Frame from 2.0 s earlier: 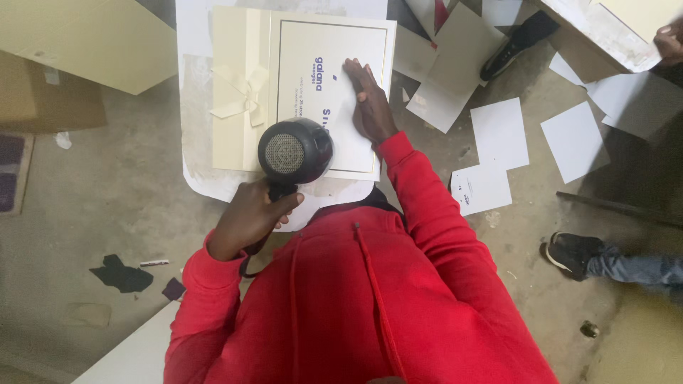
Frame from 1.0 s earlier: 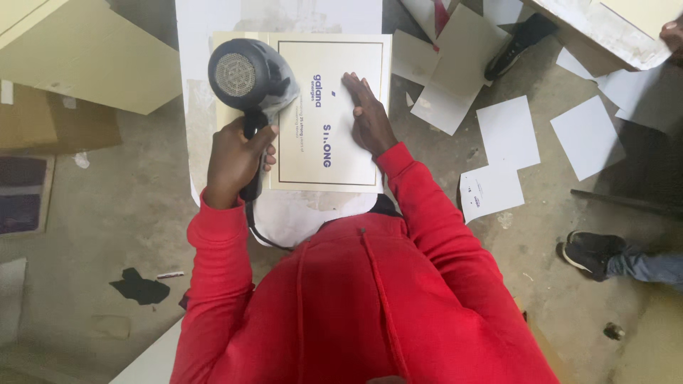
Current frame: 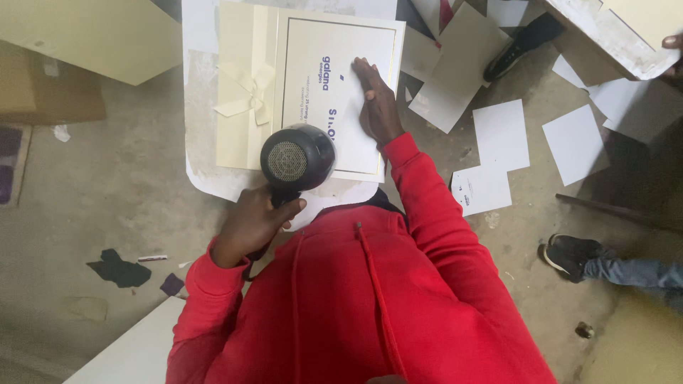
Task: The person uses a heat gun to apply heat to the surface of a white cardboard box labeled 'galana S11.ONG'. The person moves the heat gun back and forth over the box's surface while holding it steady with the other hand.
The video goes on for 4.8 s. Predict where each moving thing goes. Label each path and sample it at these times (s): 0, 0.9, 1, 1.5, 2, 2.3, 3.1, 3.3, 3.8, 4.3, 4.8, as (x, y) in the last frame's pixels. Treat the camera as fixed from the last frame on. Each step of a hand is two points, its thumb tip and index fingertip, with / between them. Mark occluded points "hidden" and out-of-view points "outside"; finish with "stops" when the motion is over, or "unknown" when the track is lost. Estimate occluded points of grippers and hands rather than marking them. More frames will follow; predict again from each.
black heat gun (hair dryer): (296, 163) (269, 85) (274, 77) (293, 44) (272, 58) (269, 101) (299, 137) (301, 122) (305, 121) (308, 156) (290, 125)
left hand: (303, 201)/(288, 211) (290, 133)/(283, 140) (295, 126)/(286, 133) (309, 96)/(301, 105) (290, 109)/(282, 118) (284, 145)/(275, 153) (310, 179)/(296, 189) (312, 166)/(301, 174) (311, 166)/(302, 168) (311, 198)/(295, 201) (301, 168)/(291, 175)
right hand: (370, 97)/(357, 62) (374, 96)/(353, 65) (376, 96)/(354, 65) (372, 97)/(357, 62) (371, 95)/(353, 62) (371, 96)/(352, 63) (340, 160)/(335, 97) (356, 152)/(338, 96) (367, 138)/(349, 88) (375, 135)/(349, 89) (377, 129)/(362, 86)

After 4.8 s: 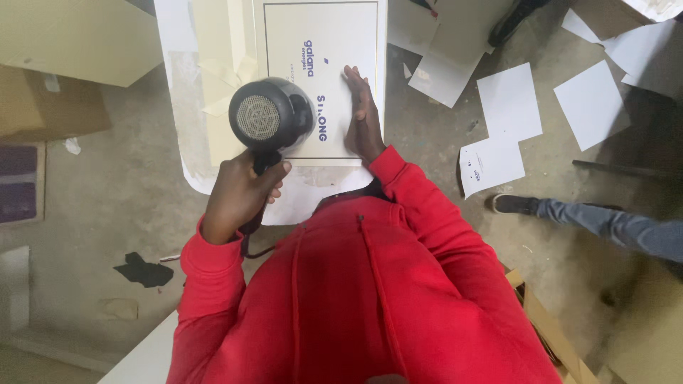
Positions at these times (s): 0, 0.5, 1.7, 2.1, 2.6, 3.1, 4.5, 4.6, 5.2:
black heat gun (hair dryer): (270, 121) (277, 45) (258, 132) (248, 65) (251, 44) (251, 69) (264, 144) (253, 140) (289, 161)
left hand: (286, 164)/(277, 172) (301, 96)/(291, 103) (274, 172)/(268, 182) (276, 113)/(271, 124) (281, 92)/(276, 102) (283, 114)/(273, 125) (277, 187)/(270, 196) (271, 182)/(264, 193) (294, 201)/(287, 204)
right hand: (362, 115)/(346, 71) (360, 117)/(346, 74) (363, 119)/(350, 78) (366, 119)/(353, 76) (364, 117)/(356, 77) (362, 117)/(354, 74) (356, 100)/(360, 80) (353, 98)/(356, 83) (364, 99)/(359, 86)

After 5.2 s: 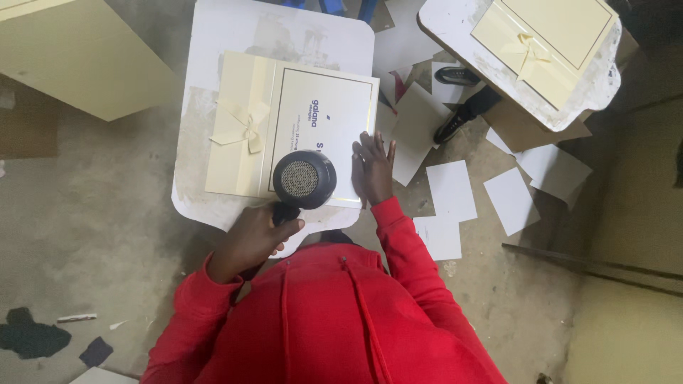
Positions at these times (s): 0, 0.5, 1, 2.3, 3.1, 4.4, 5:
black heat gun (hair dryer): (302, 183) (243, 156) (315, 125) (299, 98) (275, 178) (309, 161) (219, 160)
left hand: (304, 217)/(289, 225) (260, 195)/(251, 204) (319, 165)/(304, 170) (314, 135)/(302, 145) (280, 215)/(268, 230) (324, 197)/(309, 210) (252, 193)/(244, 207)
right hand: (356, 154)/(352, 144) (358, 171)/(357, 154) (376, 166)/(364, 137) (363, 167)/(352, 136) (360, 167)/(353, 134) (389, 165)/(379, 131) (401, 167)/(389, 134)

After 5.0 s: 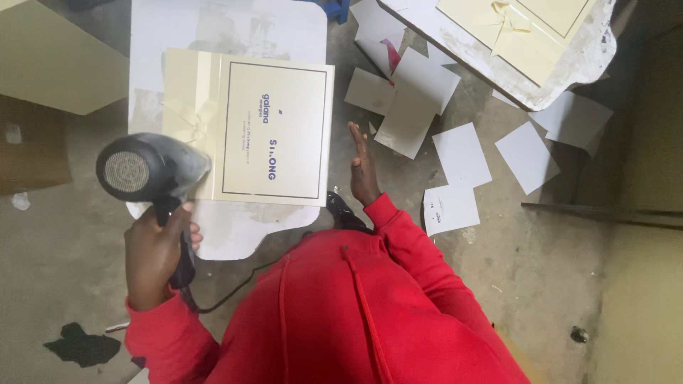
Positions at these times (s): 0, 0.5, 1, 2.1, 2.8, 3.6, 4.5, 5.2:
black heat gun (hair dryer): (152, 174) (218, 171) (235, 177) (175, 60) (223, 70) (226, 102) (215, 158) (202, 166)
left hand: (188, 204)/(187, 217) (241, 206)/(241, 223) (250, 212)/(251, 225) (199, 105)/(193, 122) (234, 118)/(233, 126) (228, 146)/(224, 151) (218, 201)/(212, 205) (210, 210)/(206, 213)
right hand: (358, 163)/(351, 125) (370, 170)/(365, 124) (379, 175)/(368, 131) (304, 143)/(307, 108) (316, 130)/(311, 95) (309, 130)/(310, 92) (317, 126)/(311, 91) (319, 125)/(312, 91)

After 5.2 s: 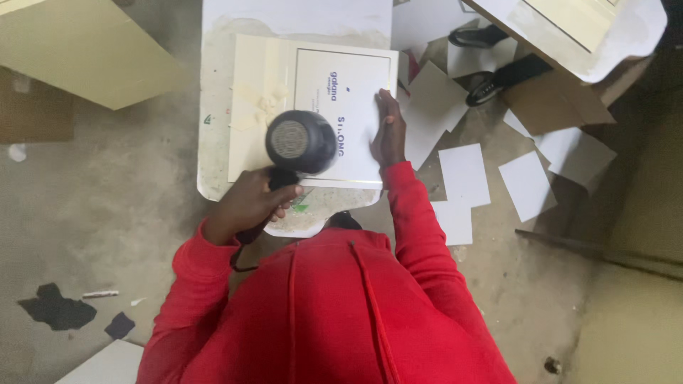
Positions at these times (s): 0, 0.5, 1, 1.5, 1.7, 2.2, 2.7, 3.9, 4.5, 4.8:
black heat gun (hair dryer): (298, 147) (265, 144) (272, 157) (272, 167) (257, 120) (271, 98) (264, 156) (297, 150) (305, 115) (293, 99)
left hand: (304, 189)/(292, 194) (274, 185)/(266, 190) (281, 198)/(275, 211) (276, 206)/(267, 220) (280, 158)/(270, 173) (287, 138)/(279, 147) (273, 196)/(258, 205) (292, 191)/(275, 197) (311, 159)/(296, 166) (297, 144)/(287, 152)
right hand: (398, 119)/(382, 90) (390, 110)/(380, 90) (269, 9)/outside (388, 122)/(368, 105) (369, 166)/(368, 129) (374, 174)/(369, 137) (375, 170)/(370, 134) (375, 169)/(371, 134) (378, 169)/(373, 134) (382, 168)/(378, 131)

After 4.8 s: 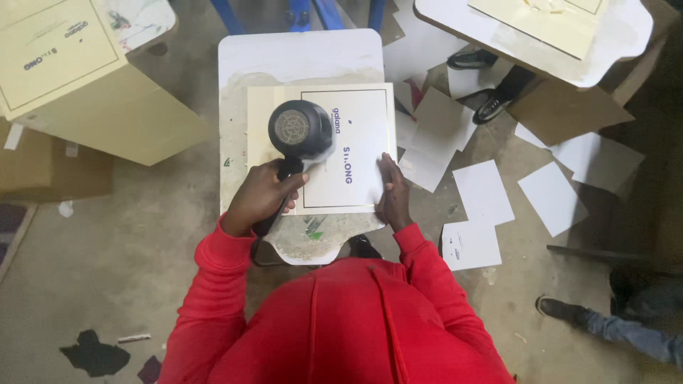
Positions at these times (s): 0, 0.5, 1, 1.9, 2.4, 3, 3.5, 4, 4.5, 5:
black heat gun (hair dryer): (300, 135) (327, 167) (266, 125) (323, 126) (313, 94) (309, 193) (298, 117) (329, 114) (323, 128) (326, 172)
left hand: (306, 175)/(298, 183) (324, 206)/(312, 209) (281, 165)/(272, 171) (330, 168)/(320, 172) (322, 133)/(311, 142) (302, 226)/(288, 226) (313, 155)/(298, 165) (340, 152)/(328, 160) (333, 165)/(323, 172) (325, 208)/(314, 214)
right hand: (390, 188)/(383, 155) (403, 183)/(389, 153) (402, 185)/(389, 155) (397, 186)/(385, 158) stops

